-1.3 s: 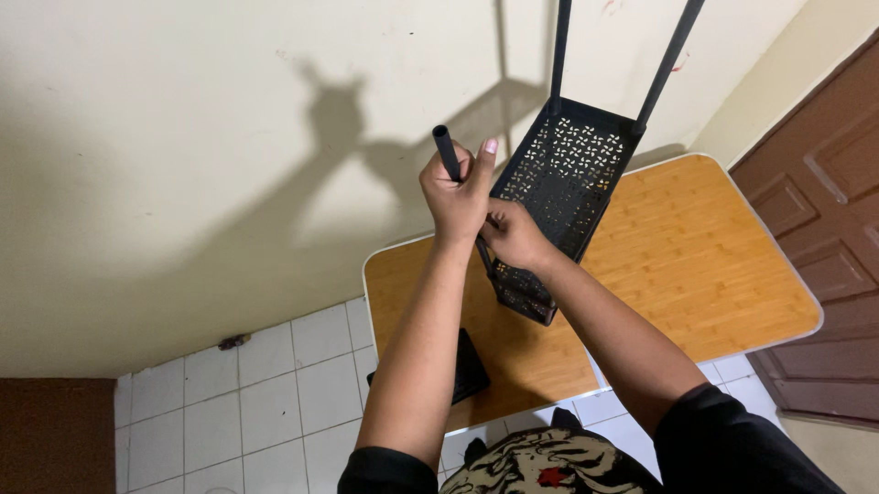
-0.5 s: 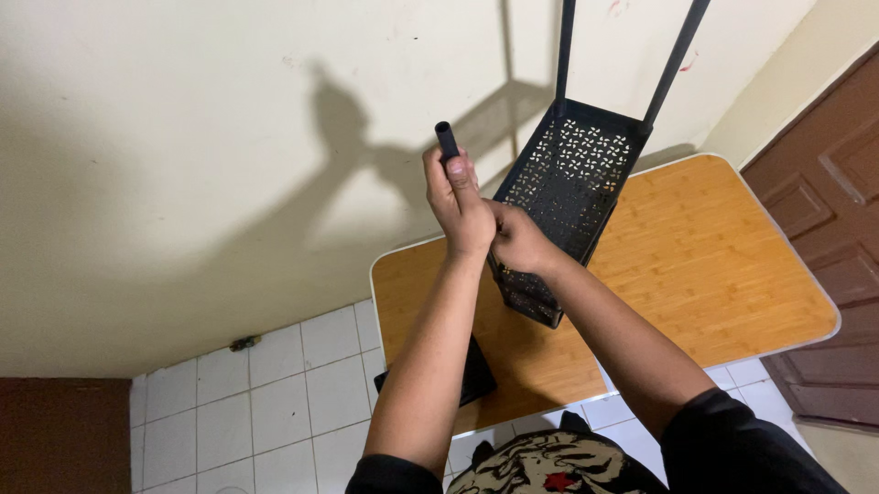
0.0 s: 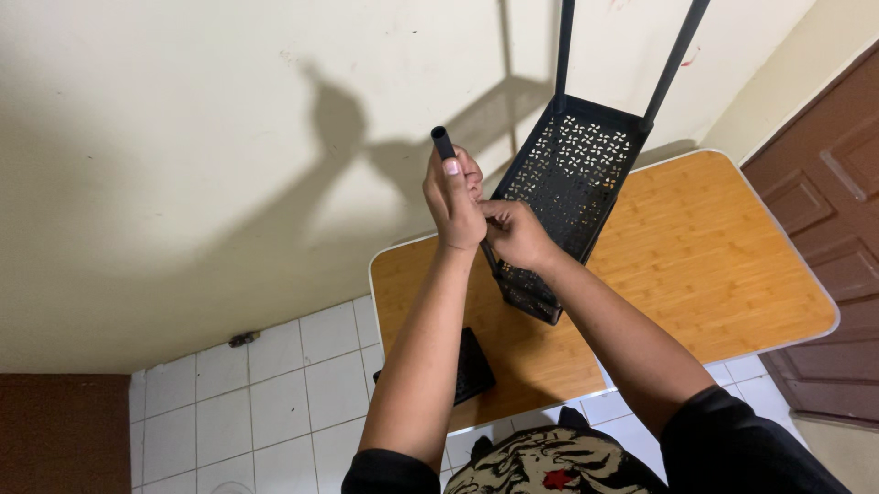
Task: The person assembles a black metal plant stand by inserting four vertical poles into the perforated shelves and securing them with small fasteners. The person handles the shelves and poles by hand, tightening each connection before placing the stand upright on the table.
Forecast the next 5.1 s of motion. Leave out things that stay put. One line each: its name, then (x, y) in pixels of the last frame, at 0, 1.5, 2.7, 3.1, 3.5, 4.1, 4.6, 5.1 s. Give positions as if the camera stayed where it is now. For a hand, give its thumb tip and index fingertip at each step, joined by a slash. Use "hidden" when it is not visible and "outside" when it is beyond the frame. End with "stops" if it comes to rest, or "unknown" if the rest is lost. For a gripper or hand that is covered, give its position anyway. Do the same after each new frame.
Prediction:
left hand: (448, 159)/(466, 169) (451, 157)/(467, 163) (445, 157)/(462, 157) (444, 157)/(463, 167) (472, 151)/(458, 184) (435, 165)/(458, 158) (442, 147)/(468, 147) (455, 151)/(465, 157)
right hand: (482, 229)/(465, 218) (481, 228)/(466, 209) (481, 228)/(467, 198) (477, 224)/(463, 202) (470, 228)/(461, 212) (472, 228)/(465, 213) (473, 224)/(462, 209) (474, 223)/(462, 203)

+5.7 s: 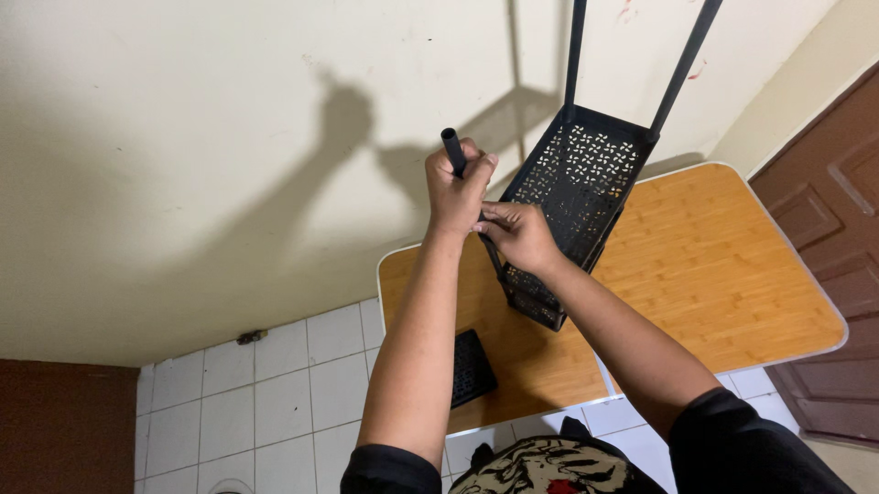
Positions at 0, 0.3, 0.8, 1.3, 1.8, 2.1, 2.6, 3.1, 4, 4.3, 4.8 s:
left hand: (491, 158)/(473, 179) (451, 148)/(468, 147) (446, 146)/(468, 154) (475, 142)/(468, 180) (447, 149)/(466, 147) (447, 144)/(469, 149) (479, 158)/(470, 169) (488, 147)/(470, 188) (452, 155)/(462, 152) (451, 150)/(466, 145) (446, 152)/(464, 166)

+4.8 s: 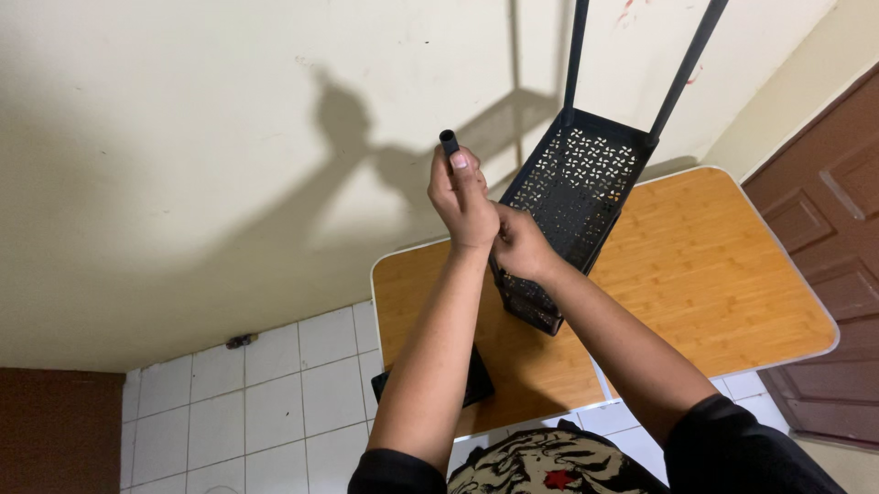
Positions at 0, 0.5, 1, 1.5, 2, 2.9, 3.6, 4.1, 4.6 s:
left hand: (459, 154)/(475, 168) (479, 141)/(470, 181) (451, 155)/(465, 159) (447, 148)/(465, 147) (473, 151)/(474, 167) (466, 153)/(471, 151) (478, 150)/(469, 177) (477, 146)/(470, 183) (455, 148)/(471, 158)
right hand: (491, 235)/(475, 216) (486, 236)/(472, 206) (479, 230)/(470, 215) (484, 224)/(470, 206) (489, 227)/(474, 218) (495, 236)/(478, 211) (485, 231)/(473, 222) (472, 233)/(469, 217) (490, 236)/(472, 210)

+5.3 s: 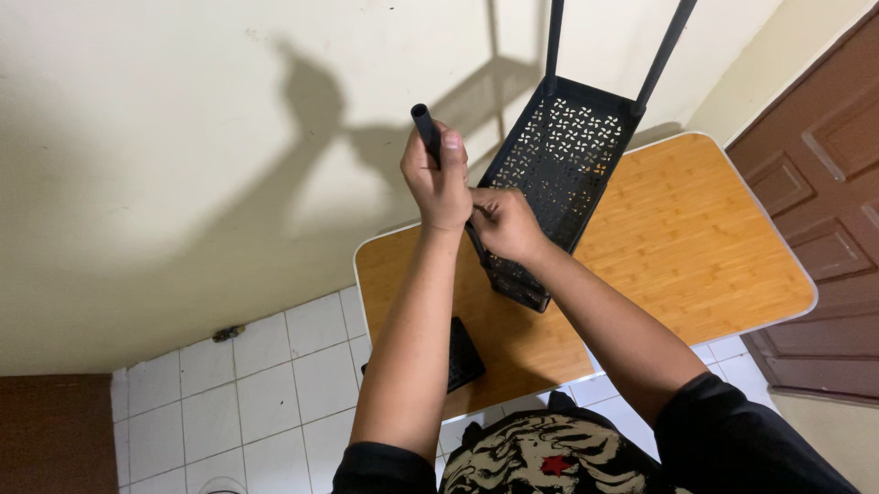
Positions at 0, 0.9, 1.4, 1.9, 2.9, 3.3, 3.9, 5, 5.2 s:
left hand: (452, 133)/(454, 142) (462, 123)/(458, 155) (452, 128)/(449, 126) (463, 130)/(452, 160) (448, 120)/(460, 120) (471, 127)/(462, 138) (467, 114)/(466, 146) (455, 118)/(453, 152) (457, 117)/(453, 159)

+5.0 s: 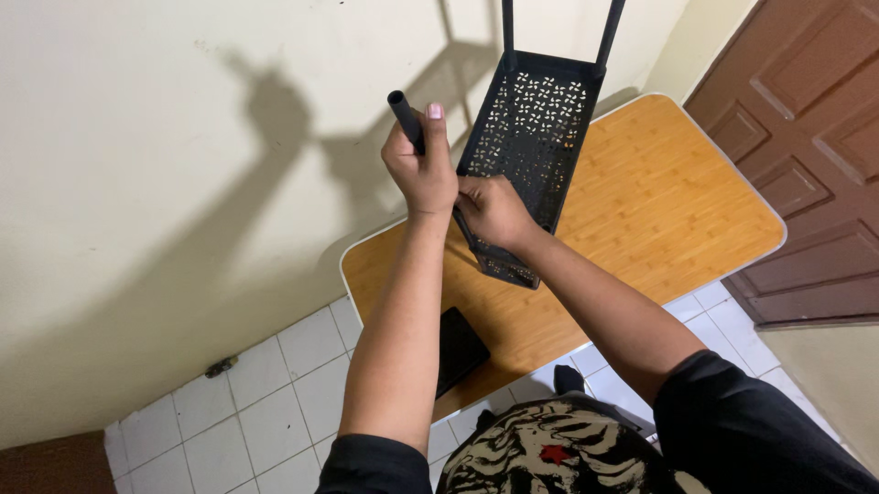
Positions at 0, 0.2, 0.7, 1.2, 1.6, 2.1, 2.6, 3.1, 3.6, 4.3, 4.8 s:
black tubular pole: (422, 144) (423, 144) (427, 142) (424, 150) (419, 149) (422, 145) (429, 141) (437, 145) (440, 151) (439, 144) (441, 134)
left hand: (432, 107)/(435, 143) (434, 106)/(435, 150) (425, 122)/(427, 108) (442, 119)/(433, 148) (450, 122)/(430, 159) (450, 140)/(436, 158) (439, 117)/(433, 121) (469, 122)/(455, 146) (465, 129)/(453, 159) (469, 123)/(453, 158) (428, 122)/(450, 121)
right hand: (455, 197)/(446, 190) (450, 201)/(448, 195) (462, 207)/(447, 185) (457, 206)/(451, 201) (442, 203)/(441, 196) (447, 211)/(441, 188) (461, 198)/(445, 178) (470, 205)/(460, 192) (469, 205)/(467, 203) (456, 205)/(458, 187) (465, 202)/(461, 166)

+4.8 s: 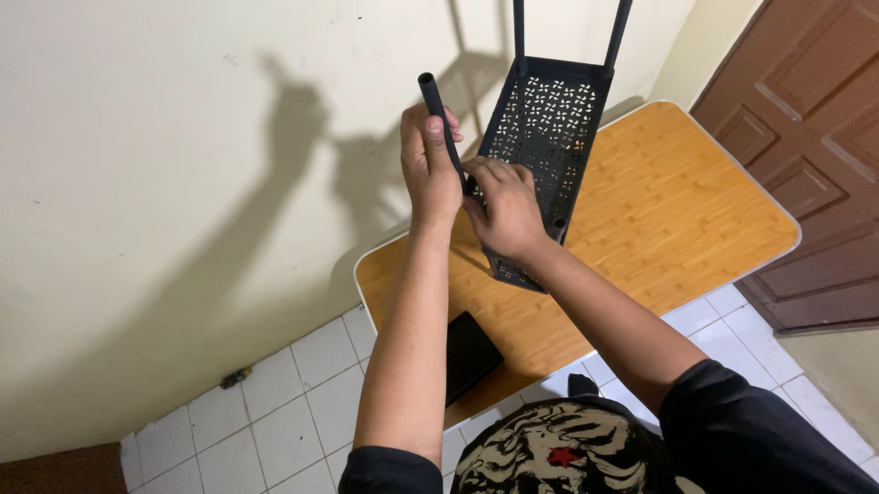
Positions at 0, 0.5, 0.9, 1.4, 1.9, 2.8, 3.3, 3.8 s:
black tubular pole: (445, 133) (443, 129) (438, 145) (438, 145) (438, 142) (431, 145) (425, 147) (420, 141)
left hand: (433, 120)/(454, 121) (428, 120)/(456, 128) (468, 113)/(450, 149) (467, 125)/(447, 154) (465, 131)/(444, 154) (452, 116)/(447, 149) (453, 131)/(433, 161) (432, 116)/(436, 152)
right hand: (470, 200)/(466, 165) (466, 187)/(452, 172) (470, 199)/(463, 191) (463, 197)/(456, 191) (460, 198)/(453, 188) (469, 203)/(457, 196) (453, 202)/(448, 197) (449, 200)/(440, 181)

